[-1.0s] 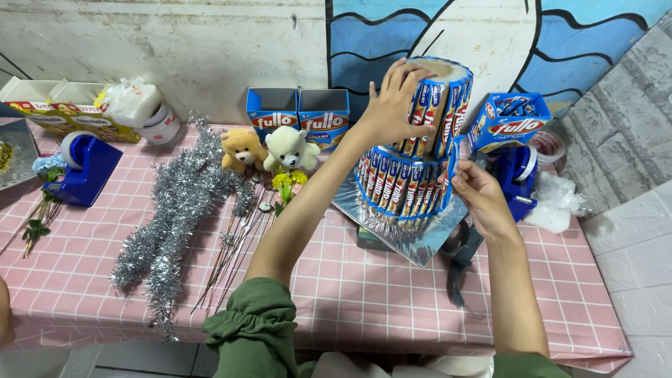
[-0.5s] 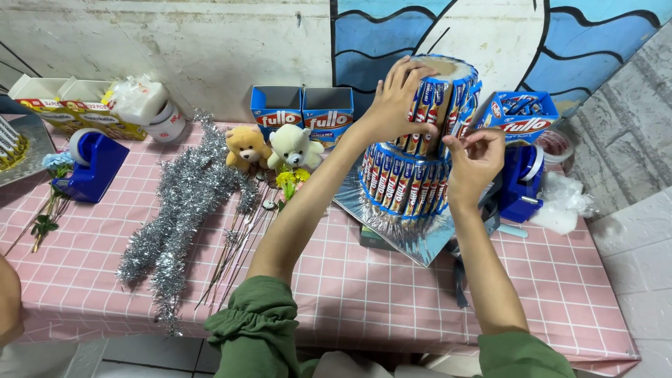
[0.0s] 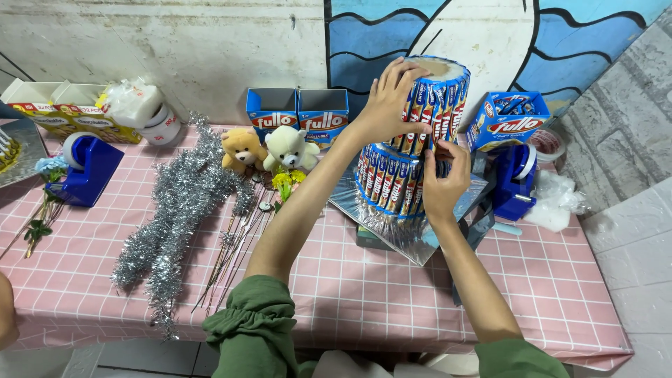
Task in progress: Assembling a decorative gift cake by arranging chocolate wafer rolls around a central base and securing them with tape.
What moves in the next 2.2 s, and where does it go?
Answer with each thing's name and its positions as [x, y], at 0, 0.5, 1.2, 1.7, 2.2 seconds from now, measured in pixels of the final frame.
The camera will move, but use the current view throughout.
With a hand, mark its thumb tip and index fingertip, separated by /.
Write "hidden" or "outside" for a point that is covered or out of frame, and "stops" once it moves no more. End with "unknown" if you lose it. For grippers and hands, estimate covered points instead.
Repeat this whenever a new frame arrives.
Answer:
left hand: [435, 130]/[428, 73] [437, 131]/[428, 70] [446, 134]/[453, 94] [444, 128]/[448, 88] [440, 146]/[448, 86]
right hand: [432, 149]/[440, 142] [428, 158]/[428, 145] [428, 159]/[428, 144] [428, 160]/[425, 147] [421, 168]/[426, 150]

